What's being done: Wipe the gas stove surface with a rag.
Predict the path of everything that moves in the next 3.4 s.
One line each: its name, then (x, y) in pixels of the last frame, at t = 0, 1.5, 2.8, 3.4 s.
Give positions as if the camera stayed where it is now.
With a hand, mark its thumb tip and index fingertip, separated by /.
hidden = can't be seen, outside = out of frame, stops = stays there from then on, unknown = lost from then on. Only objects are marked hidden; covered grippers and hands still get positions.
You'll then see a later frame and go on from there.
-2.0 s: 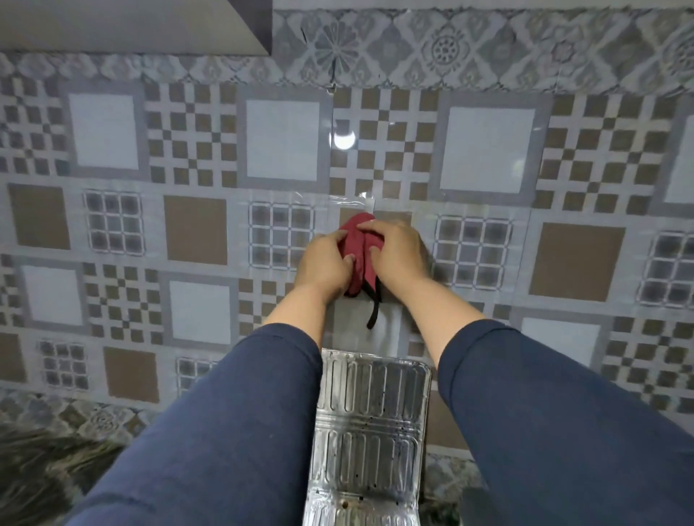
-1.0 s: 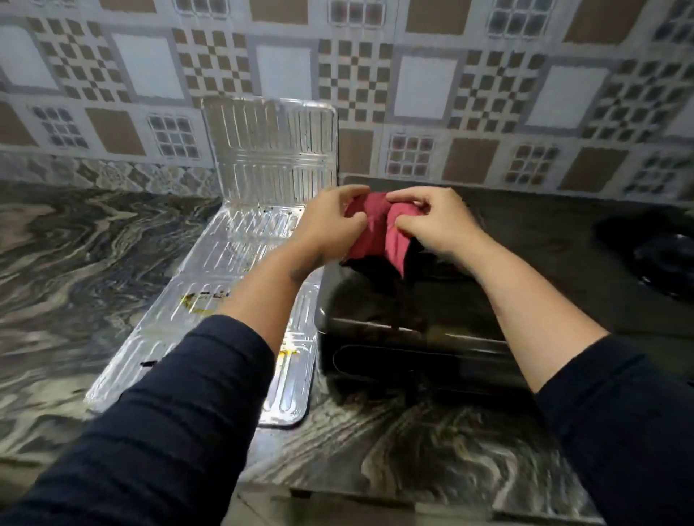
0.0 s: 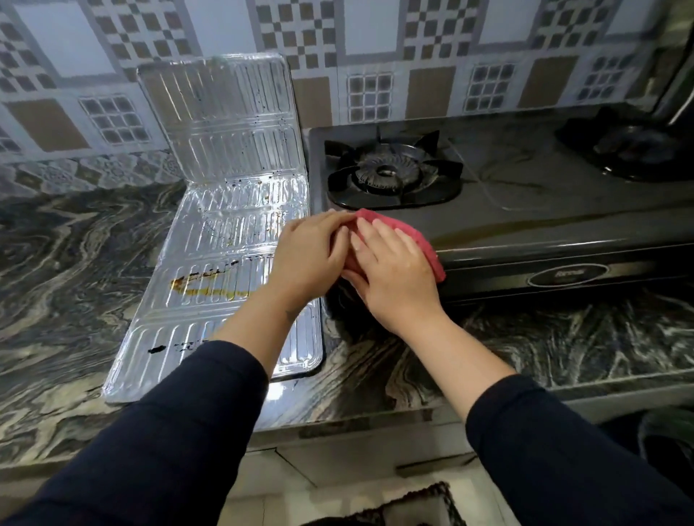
red rag with black trim: (396, 249) (606, 219) outside (590, 204)
left hand: (344, 229)/(355, 215) (542, 209)/(546, 178) (596, 170)/(600, 153) (527, 156)/(532, 135)
right hand: (349, 270)/(358, 239) (580, 210)/(589, 191) outside (549, 186)/(574, 162)

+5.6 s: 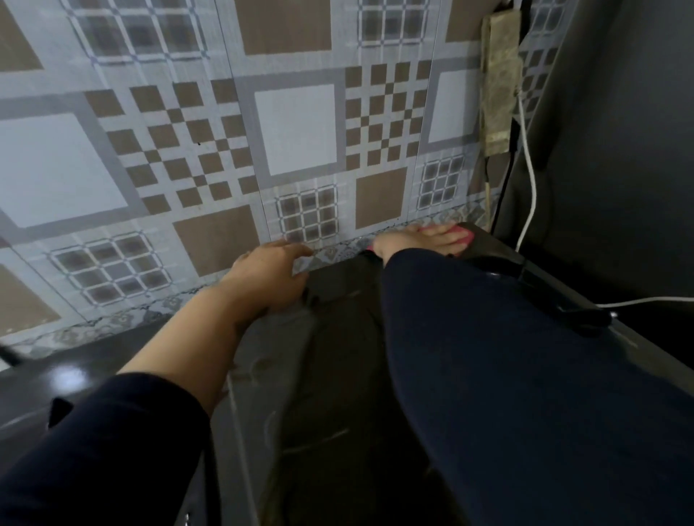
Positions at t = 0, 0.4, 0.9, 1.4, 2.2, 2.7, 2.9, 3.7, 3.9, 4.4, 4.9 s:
red rag with black trim: (434, 239) (325, 299) (293, 459) (296, 488) (193, 333) (175, 336) (132, 349) (8, 393) (59, 369) (212, 340) (273, 466)
left hand: (308, 269)/(312, 244) (254, 354)/(253, 313) (199, 470)/(171, 399) (188, 479)/(158, 405) (80, 420)/(21, 386) outside outside outside outside (4, 469)/outside (13, 487)/outside
right hand: (383, 249)/(431, 220) (290, 301)/(291, 272) (238, 491)/(239, 412) (235, 514)/(230, 437) (161, 352)/(155, 312) (145, 363)/(136, 319) (99, 379)/(88, 335) outside (28, 399)/(29, 357) (200, 361)/(176, 332) (234, 491)/(221, 426)

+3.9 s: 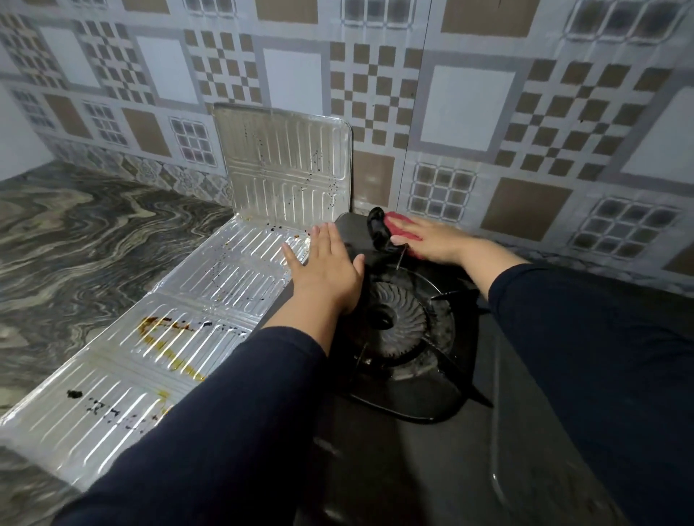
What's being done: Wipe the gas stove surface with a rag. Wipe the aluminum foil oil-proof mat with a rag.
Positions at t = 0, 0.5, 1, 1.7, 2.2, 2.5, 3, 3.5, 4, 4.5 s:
red rag with black trim: (399, 232) (495, 273) (521, 378) (316, 454) (161, 399) (168, 441) (123, 459) (212, 369) (171, 410) (174, 347)
left hand: (356, 250)/(327, 220) (370, 263)/(332, 224) (376, 273)/(354, 247) (249, 308)/(260, 282) (85, 387)/(80, 365) (52, 436)/(30, 417) (27, 418)/outside (27, 417)/outside (24, 414)/outside (22, 418)/outside
right hand: (386, 237)/(385, 217) (480, 280)/(471, 252) (492, 367)/(493, 327) (274, 437)/(315, 398) (109, 382)/(136, 359) (129, 458)/(142, 442) (69, 483)/(88, 436) (181, 364)/(200, 336) (140, 401)/(167, 366) (143, 351)/(152, 330)

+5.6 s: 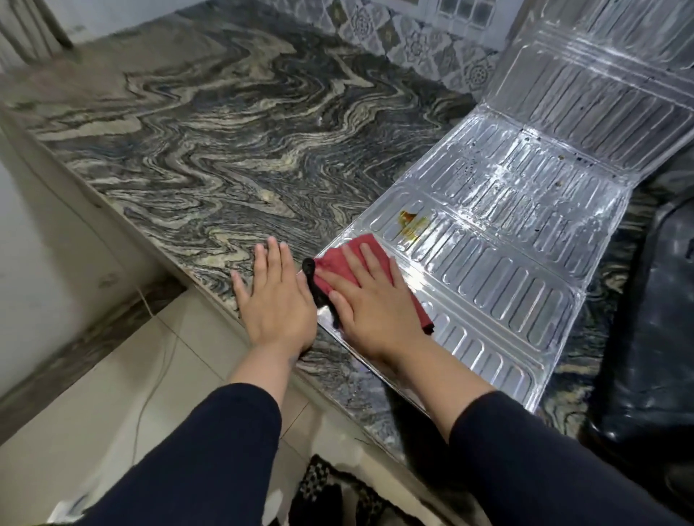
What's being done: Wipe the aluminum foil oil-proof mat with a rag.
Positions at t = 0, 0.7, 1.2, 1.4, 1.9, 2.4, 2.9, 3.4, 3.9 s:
red rag with black trim: (364, 284) (372, 255) (417, 234) (372, 255) (429, 291) (470, 280) (481, 280) (414, 316) (350, 308)
ribbed aluminum foil mat: (520, 201) (520, 201) (520, 201) (520, 201) (520, 201) (520, 201) (517, 189) (469, 215) (422, 221)
left hand: (294, 269)/(277, 238) (294, 270)/(278, 237) (294, 270)/(275, 237) (294, 269)/(277, 237) (301, 258)/(291, 220) (348, 258)/(336, 226) (370, 218)/(358, 194) (323, 261)/(303, 219) (259, 277)/(243, 231)
right hand: (333, 289)/(320, 263) (343, 256)/(334, 230) (388, 228)/(386, 208) (340, 259)/(333, 234) (395, 293)/(400, 259) (446, 276)/(448, 246) (458, 279)/(463, 250) (379, 320)/(379, 281) (342, 341)/(319, 299)

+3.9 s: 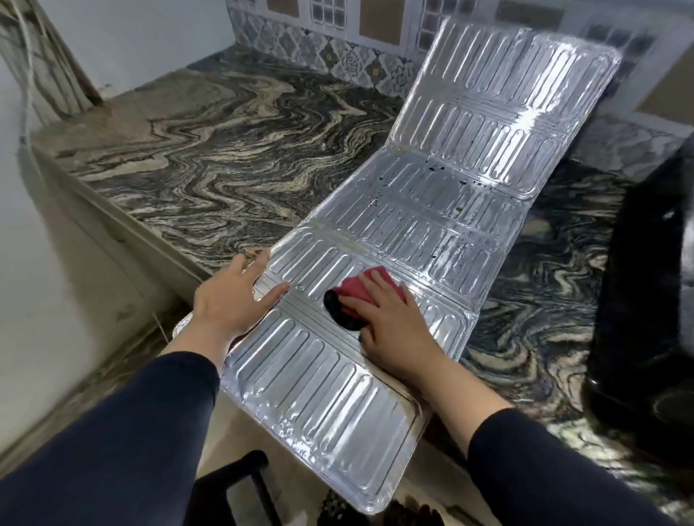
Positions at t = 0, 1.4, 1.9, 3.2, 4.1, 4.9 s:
red rag with black trim: (369, 299) (411, 178) (371, 233) (375, 211) (453, 241) (498, 213)
ribbed aluminum foil mat: (423, 222) (432, 245) (403, 265) (382, 307) (369, 322) (366, 337)
left hand: (287, 279)/(269, 242) (331, 228)/(307, 205) (291, 262)/(270, 233) (333, 213)/(323, 191) stops
right hand: (364, 329)/(340, 295) (397, 185)/(389, 170) (351, 241)/(333, 226) (359, 216)/(340, 202) (434, 249)/(425, 224) (480, 215)/(479, 195)

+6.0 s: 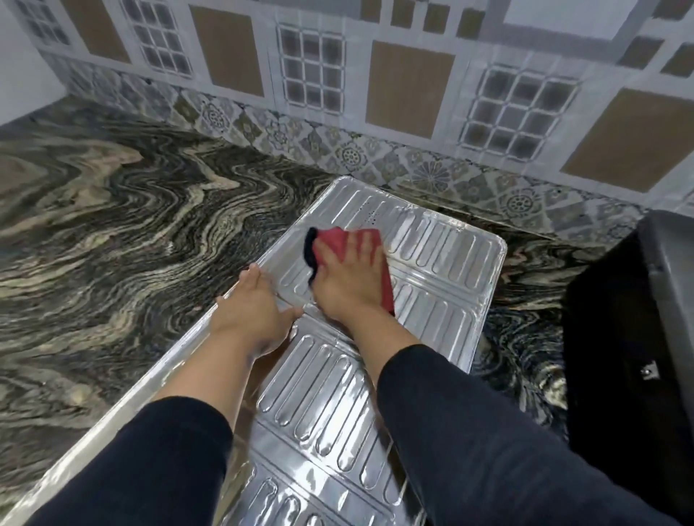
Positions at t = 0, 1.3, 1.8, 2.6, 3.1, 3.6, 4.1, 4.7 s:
red rag with black trim: (350, 266) (490, 307) (482, 303) (326, 338) outside (101, 493) (212, 382) (131, 456)
ribbed aluminum foil mat: (298, 472) (314, 452) (315, 450) (339, 396) (355, 323) (357, 327) (358, 321) (354, 331)
left hand: (299, 303)/(263, 265) (307, 307)/(263, 272) (302, 304)/(259, 254) (233, 321)/(252, 299) outside outside outside (62, 504)/(33, 450)
right hand: (323, 264)/(322, 237) (471, 323)/(480, 285) (480, 274)/(490, 280) (301, 316)/(323, 280) outside outside/(53, 471) (174, 403)/(184, 352) (89, 492)/(97, 429)

